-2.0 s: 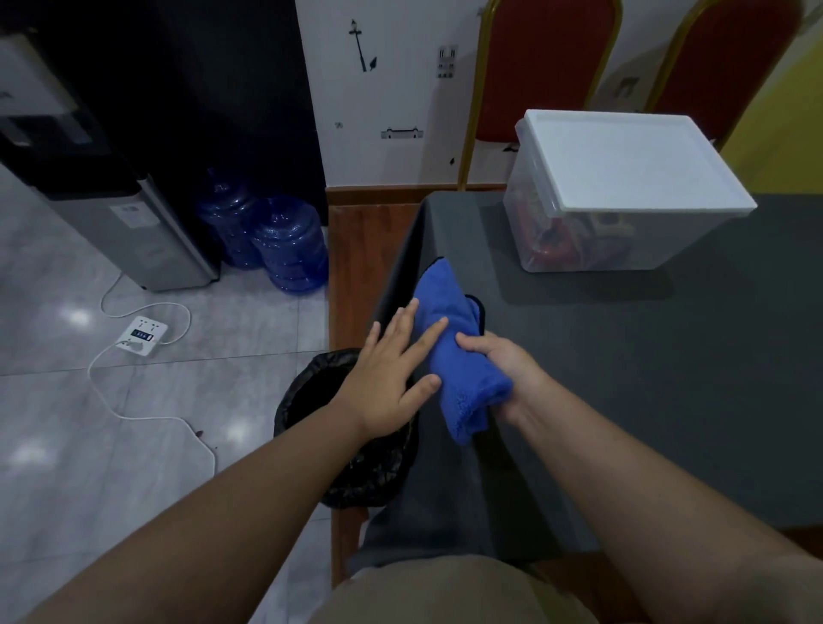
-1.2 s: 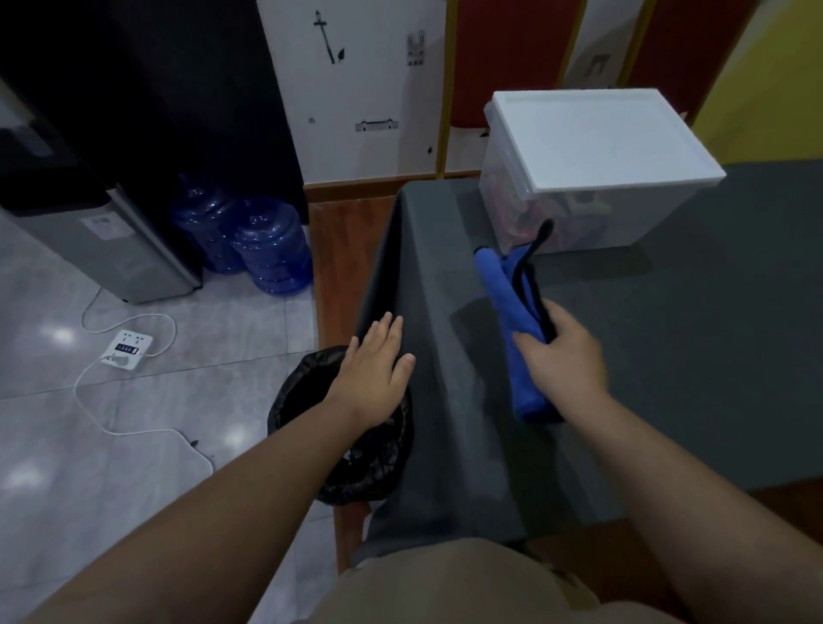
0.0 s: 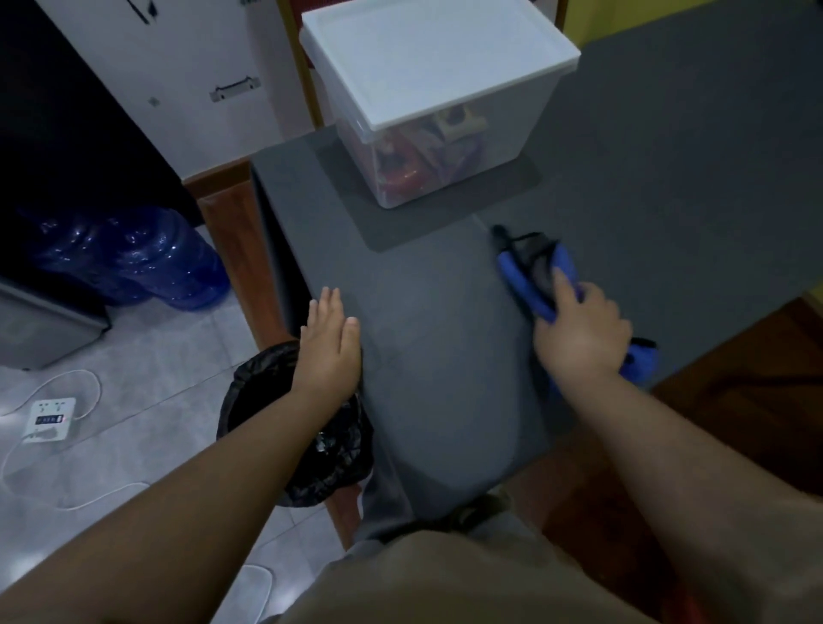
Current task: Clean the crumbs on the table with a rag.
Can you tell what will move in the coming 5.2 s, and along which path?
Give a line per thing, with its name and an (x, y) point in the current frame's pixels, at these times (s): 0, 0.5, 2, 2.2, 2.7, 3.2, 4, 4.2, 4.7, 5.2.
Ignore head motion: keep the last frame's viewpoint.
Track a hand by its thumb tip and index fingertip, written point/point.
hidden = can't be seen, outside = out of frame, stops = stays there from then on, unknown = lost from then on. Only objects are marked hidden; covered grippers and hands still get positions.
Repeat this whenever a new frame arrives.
blue rag with black trim: (561, 304) (572, 320) (640, 315) (761, 269) (684, 271) (783, 166) (730, 149) (614, 221) (691, 151) (615, 262)
left hand: (346, 315)/(331, 287) (354, 290)/(341, 264) (538, 294)/(513, 259) (574, 302)/(546, 266) (632, 222)/(603, 193) (634, 206)/(604, 185) (568, 237)/(518, 223) (560, 239)/(510, 223) (535, 262)/(485, 245) (519, 251)/(476, 231)
right hand: (546, 316)/(563, 269) (583, 364)/(568, 301) (656, 364)/(636, 305) (756, 283)/(771, 238) (704, 318)/(677, 267) (776, 181)/(777, 140) (728, 164)/(726, 127) (623, 243)/(598, 200) (687, 165)/(689, 127) (650, 294)/(609, 255)

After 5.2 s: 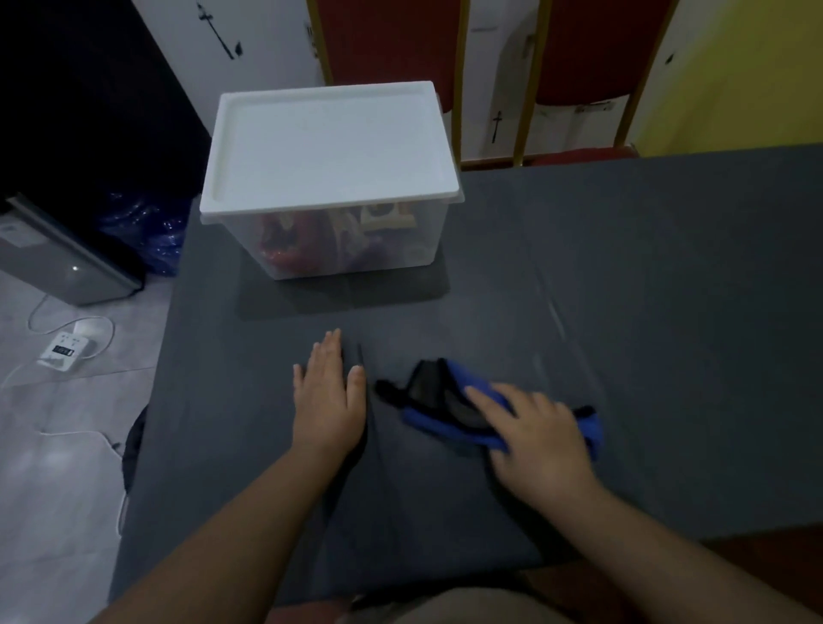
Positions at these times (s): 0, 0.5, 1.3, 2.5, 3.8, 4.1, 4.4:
blue rag with black trim: (476, 412) (439, 351) (541, 346) (665, 194) (557, 242) (541, 218) (576, 297)
left hand: (352, 367)/(333, 329) (354, 344)/(340, 308) (515, 319)/(492, 284) (509, 313)/(458, 289) (498, 319)/(450, 292) (504, 315)/(456, 284) (508, 303)/(444, 282)
right hand: (498, 464)/(474, 401) (441, 368)/(439, 313) (541, 378)/(533, 324) (663, 204)/(669, 170) (577, 261)/(547, 234) (539, 231)/(524, 193) (606, 330)/(570, 287)

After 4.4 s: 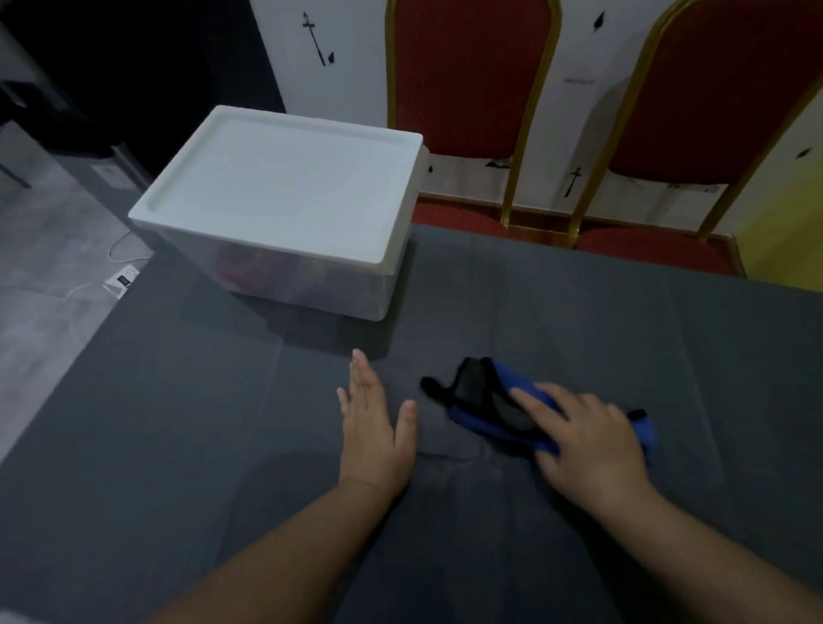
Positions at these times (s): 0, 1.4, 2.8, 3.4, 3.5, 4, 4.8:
blue rag with black trim: (525, 413) (345, 449) (482, 470) (719, 534) (721, 534) (723, 535) (436, 429)
clear plastic box with white lid: (291, 212) (291, 212) (419, 225) (603, 266) (608, 271) (616, 276) (481, 271)
left hand: (412, 401)/(359, 352) (122, 252)/(169, 264) (291, 194)/(329, 196) (490, 235)/(503, 242) (498, 241)/(513, 248) (499, 250)/(510, 266) (270, 335)/(267, 293)
right hand: (545, 466)/(521, 399) (346, 509)/(347, 437) (461, 527)/(482, 457) (703, 539)/(751, 491) (702, 543)/(745, 493) (697, 543)/(749, 493) (412, 435)/(450, 385)

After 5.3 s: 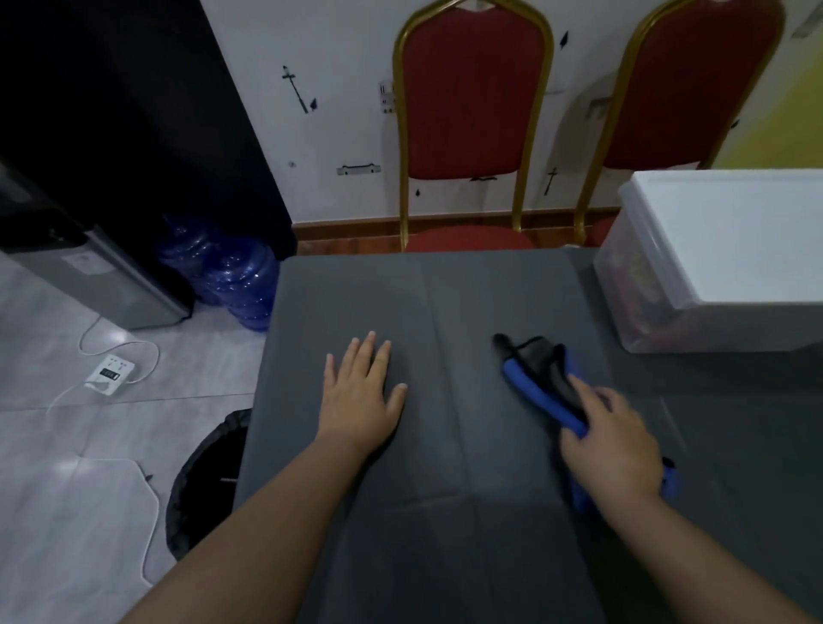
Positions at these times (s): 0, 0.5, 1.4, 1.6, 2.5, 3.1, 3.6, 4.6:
blue rag with black trim: (571, 408) (521, 284) (380, 271) (315, 313) (346, 362) (533, 378) (385, 448) outside
left hand: (401, 377)/(382, 331) (383, 362)/(363, 318) (303, 357)/(279, 320) (284, 351)/(260, 318) (266, 428)/(242, 385) (317, 421)/(293, 371) (359, 415)/(337, 356) (648, 454)/(630, 396)
right hand: (567, 424)/(576, 373) (508, 294)/(524, 259) (373, 280)/(369, 244) (312, 325)/(294, 285) (341, 382)/(335, 330) (530, 395)/(538, 349) (371, 484)/(355, 421) outside

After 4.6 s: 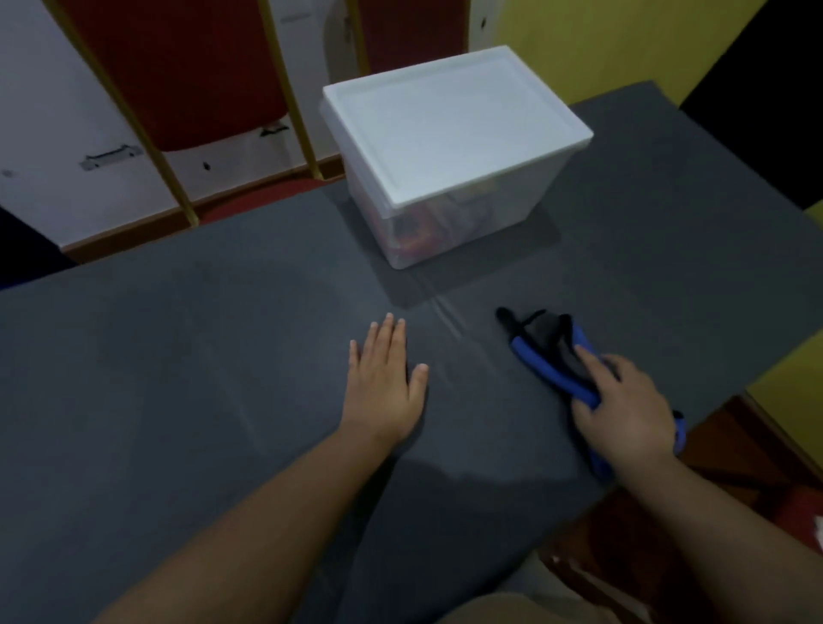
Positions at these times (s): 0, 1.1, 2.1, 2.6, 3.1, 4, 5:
blue rag with black trim: (576, 378) (645, 354) (687, 220) (761, 189) (607, 250) (663, 185) (619, 116)
left hand: (419, 357)/(395, 312) (530, 320)/(507, 285) (579, 285)/(546, 264) (577, 278)/(543, 257) (567, 258)/(535, 234) (638, 207)/(608, 180) (634, 224)/(597, 211)
right hand: (576, 399)/(582, 346) (648, 403)/(637, 346) (687, 232)/(676, 195) (760, 202)/(762, 169) (616, 274)/(587, 238) (662, 198)/(653, 159) (614, 121)/(607, 93)

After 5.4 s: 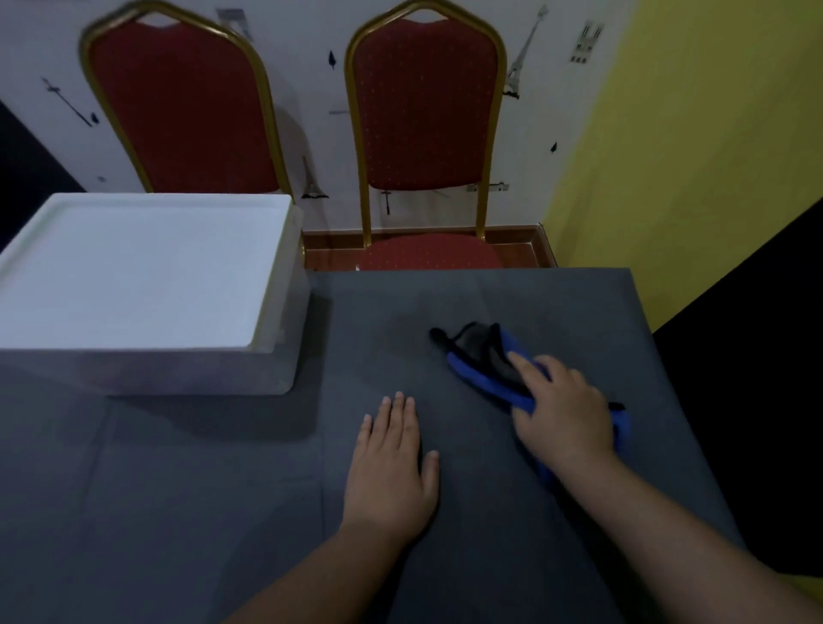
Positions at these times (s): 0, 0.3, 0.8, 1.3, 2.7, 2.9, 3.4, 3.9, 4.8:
blue rag with black trim: (519, 386) (532, 344) (428, 439) (452, 298) outside outside outside (302, 623) outside
left hand: (433, 451)/(407, 385) (359, 437)/(335, 392) (316, 436)/(302, 389) (323, 463)/(311, 434) (354, 488)/(338, 434) (354, 497)/(340, 439) (107, 575)/(110, 506) outside outside
right hand: (515, 400)/(514, 346) (513, 356)/(534, 317) (439, 498)/(428, 427) (435, 304)/(451, 267) outside outside/(743, 611) outside outside/(325, 565) outside

